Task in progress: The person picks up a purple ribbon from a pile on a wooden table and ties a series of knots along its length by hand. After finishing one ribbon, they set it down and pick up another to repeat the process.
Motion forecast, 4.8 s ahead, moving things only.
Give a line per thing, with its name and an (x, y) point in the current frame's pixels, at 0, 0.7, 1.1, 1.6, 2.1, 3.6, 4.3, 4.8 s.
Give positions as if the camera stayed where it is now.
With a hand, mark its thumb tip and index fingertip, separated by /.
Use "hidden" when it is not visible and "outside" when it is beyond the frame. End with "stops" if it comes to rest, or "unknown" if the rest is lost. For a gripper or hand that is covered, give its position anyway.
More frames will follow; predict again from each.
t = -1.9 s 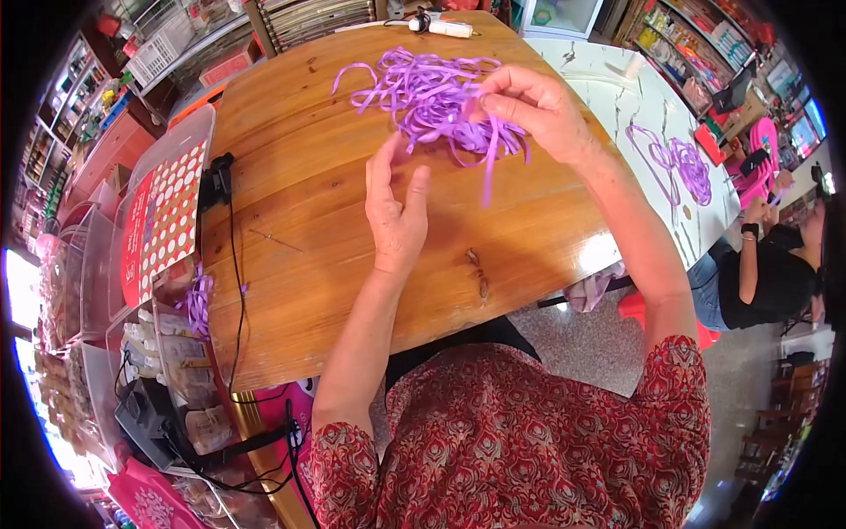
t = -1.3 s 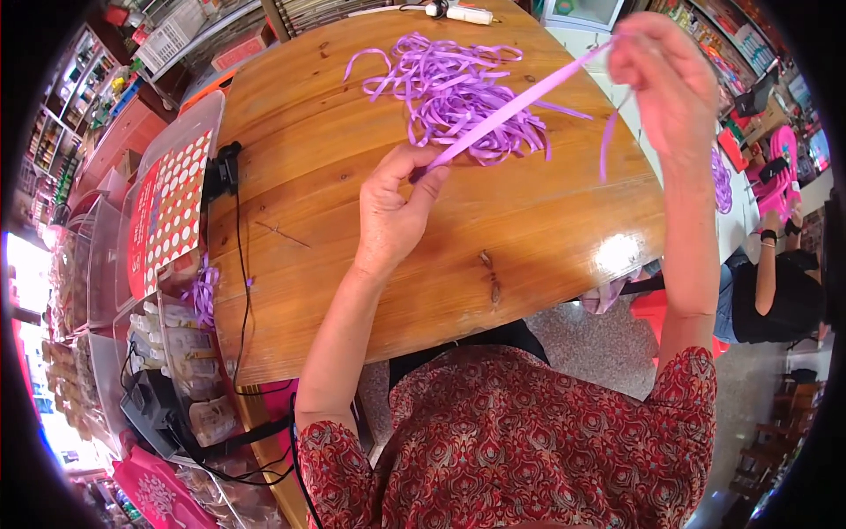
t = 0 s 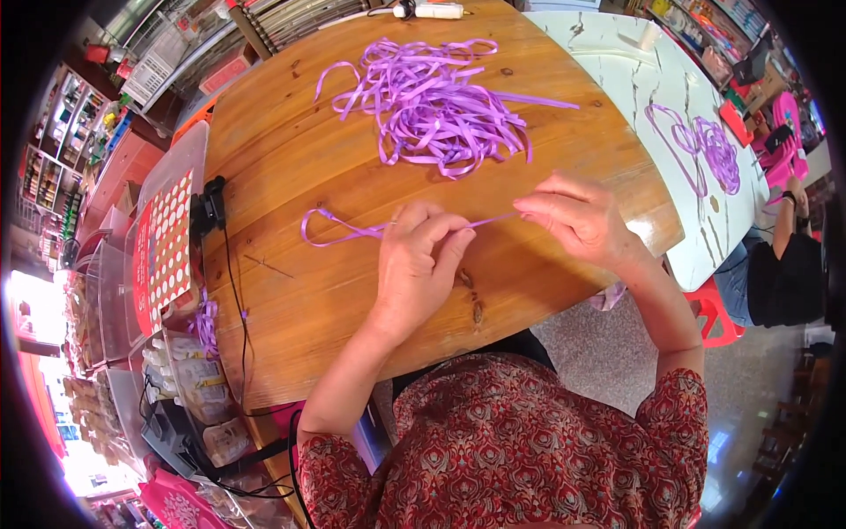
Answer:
left hand: (467, 237)/(465, 215) (456, 219)/(460, 218) (464, 222)/(468, 221) (477, 240)/(478, 232) (467, 232)/(466, 219) (465, 231)/(465, 232) (460, 223)/(458, 221) (454, 224)/(453, 213)
right hand: (531, 218)/(524, 205) (520, 202)/(513, 173) (489, 230)/(478, 210) (511, 261)/(503, 254) (488, 231)/(470, 211) (493, 236)/(467, 216) (476, 216)/(481, 211) (476, 211)/(470, 196)

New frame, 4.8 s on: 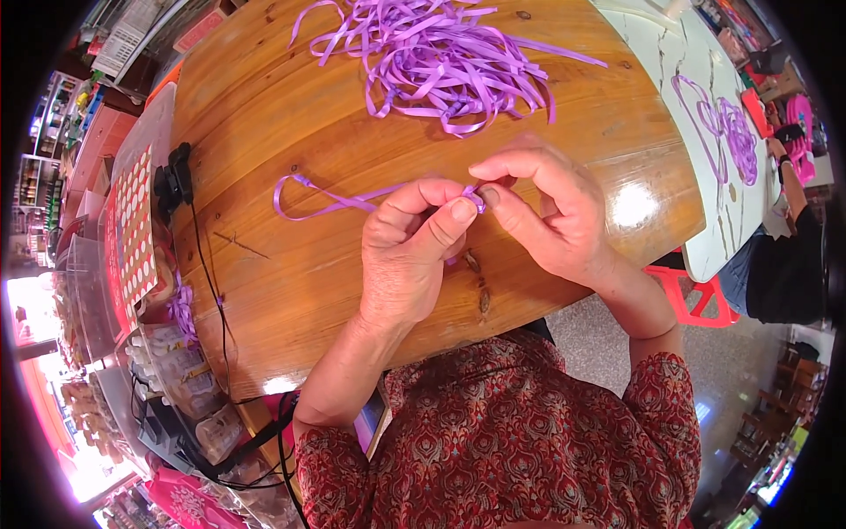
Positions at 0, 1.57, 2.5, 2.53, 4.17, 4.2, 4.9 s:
purple ribbon strand: (349, 202) (355, 199) (354, 198) (354, 198) (385, 184) (387, 177) (324, 212)
left hand: (463, 206)/(461, 191) (461, 209)/(465, 199) (467, 211)/(465, 208) (466, 211)/(464, 207) (300, 194)/(296, 175) (296, 194)/(292, 177) (282, 197)/(295, 190)
right hand: (492, 190)/(487, 172) (517, 182)/(516, 170) (533, 209)/(536, 186) (532, 209)/(534, 185) (523, 118)/(510, 91) (511, 134)/(496, 106) (377, 280)/(357, 259)

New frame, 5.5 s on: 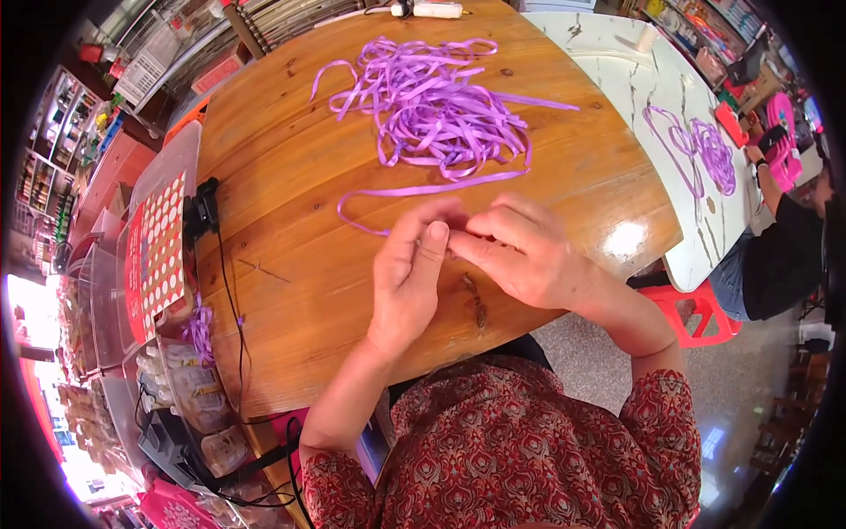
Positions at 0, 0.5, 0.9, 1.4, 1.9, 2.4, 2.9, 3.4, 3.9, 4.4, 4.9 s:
purple ribbon strand: (346, 201) (341, 208) (339, 210) (341, 208) (348, 213) (348, 217) (352, 215) stops
left hand: (445, 232)/(445, 202) (467, 228)/(467, 218) (458, 238)/(460, 235) (476, 255)/(474, 250) (470, 247)/(469, 236) (476, 249)/(475, 238) (467, 245)/(468, 241) (469, 250)/(471, 247) (467, 246)/(465, 243) (455, 244)/(453, 237) (451, 244)/(450, 234)
right hand: (473, 250)/(455, 237) (489, 238)/(479, 218) (497, 237)/(483, 222) (503, 283)/(491, 273) (493, 246)/(477, 225) (492, 238)/(475, 221) (488, 249)/(477, 226) (494, 248)/(476, 219) (483, 242)/(485, 238) (471, 242)/(466, 235) (477, 244)/(469, 231)

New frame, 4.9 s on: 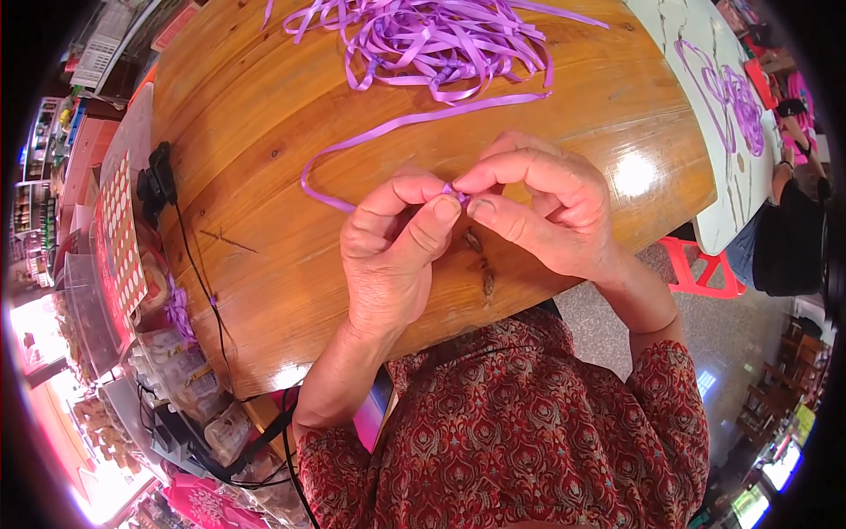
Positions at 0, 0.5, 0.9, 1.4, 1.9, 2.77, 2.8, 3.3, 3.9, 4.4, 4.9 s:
purple ribbon strand: (304, 179) (310, 173) (312, 174) (319, 170) (319, 170) (324, 168) (323, 168) (325, 166) (321, 167) (312, 174) (327, 156)
left hand: (444, 206)/(441, 191) (466, 212)/(464, 198) (456, 207)/(453, 193) (473, 216)/(468, 202) (462, 212)/(460, 199) (478, 220)/(474, 198) (478, 220)/(474, 196) (470, 210)/(468, 200) (466, 205)/(464, 199) (460, 220)/(458, 205) (323, 209)/(319, 192)
right hand: (481, 204)/(470, 187) (494, 196)/(497, 185) (483, 207)/(480, 186) (496, 208)/(505, 199) (489, 211)/(486, 189) (505, 205)/(513, 195) (506, 206)/(512, 196) (519, 182)/(524, 172) (497, 231)/(485, 168) (535, 214)/(535, 189) (476, 181)/(452, 146)

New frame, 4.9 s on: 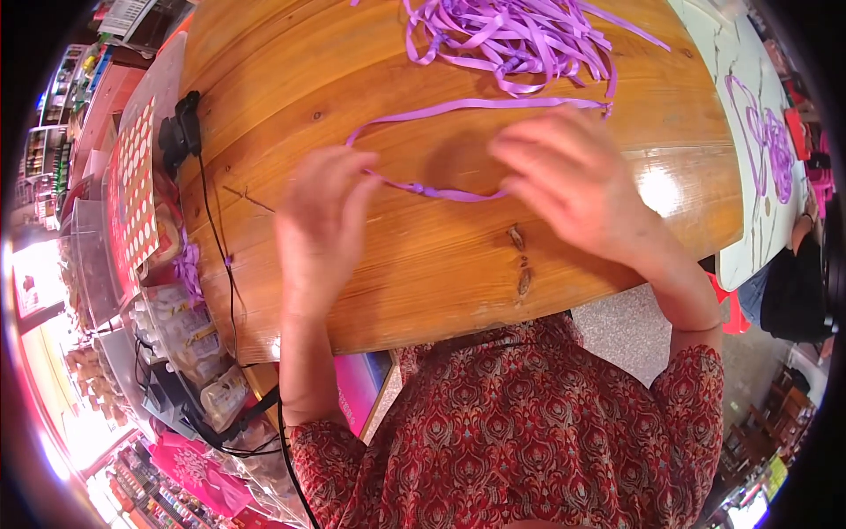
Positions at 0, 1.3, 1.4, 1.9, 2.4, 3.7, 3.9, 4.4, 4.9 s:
purple ribbon strand: (377, 122) (527, 168) (552, 154) (561, 151) (542, 138) (476, 196) (472, 199) (505, 186) (467, 216)
left hand: (362, 177)/(361, 158) (342, 214)/(334, 213) (299, 208)/(292, 204) (210, 216)/(206, 211) (168, 193)/(179, 189) (443, 208)/(458, 183) (444, 206)/(455, 181) (467, 206)/(444, 168) (478, 231)/(472, 201)
right hand: (526, 175)/(511, 135) (704, 161)/(704, 148) (746, 163)/(747, 152) (775, 187)/(775, 175) (778, 170)/(770, 145) (509, 195)/(489, 152) (505, 192)/(484, 153) (494, 195)/(478, 164) (489, 218)/(460, 170)

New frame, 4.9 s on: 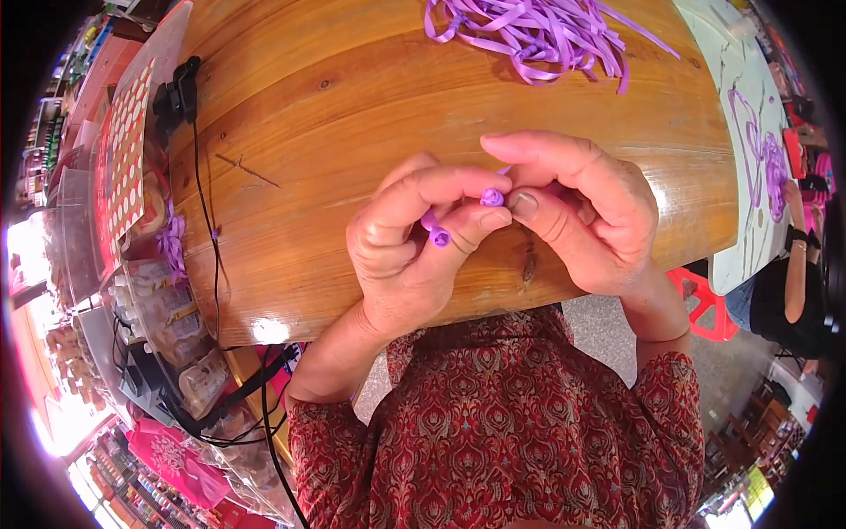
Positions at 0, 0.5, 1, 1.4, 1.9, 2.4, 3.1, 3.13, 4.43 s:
purple ribbon strand: (492, 197) (518, 178) (490, 193) (570, 142) (572, 146) (572, 146) (600, 139) (604, 138) (494, 231)
left hand: (499, 215)/(498, 183) (483, 207)/(480, 175) (440, 164)/(427, 137) (448, 149)/(437, 122) (445, 162)/(429, 135) (459, 163)/(443, 130) (363, 130)/(371, 98) (336, 131)/(341, 95) (469, 169)/(466, 142)
right hand: (515, 202)/(494, 146) (518, 203)/(495, 140) (535, 197)/(543, 169) (443, 201)/(439, 155) (417, 211)/(405, 178) (415, 211)/(409, 183) (448, 193)/(451, 166) (472, 189)/(473, 159) (525, 166)/(520, 134)

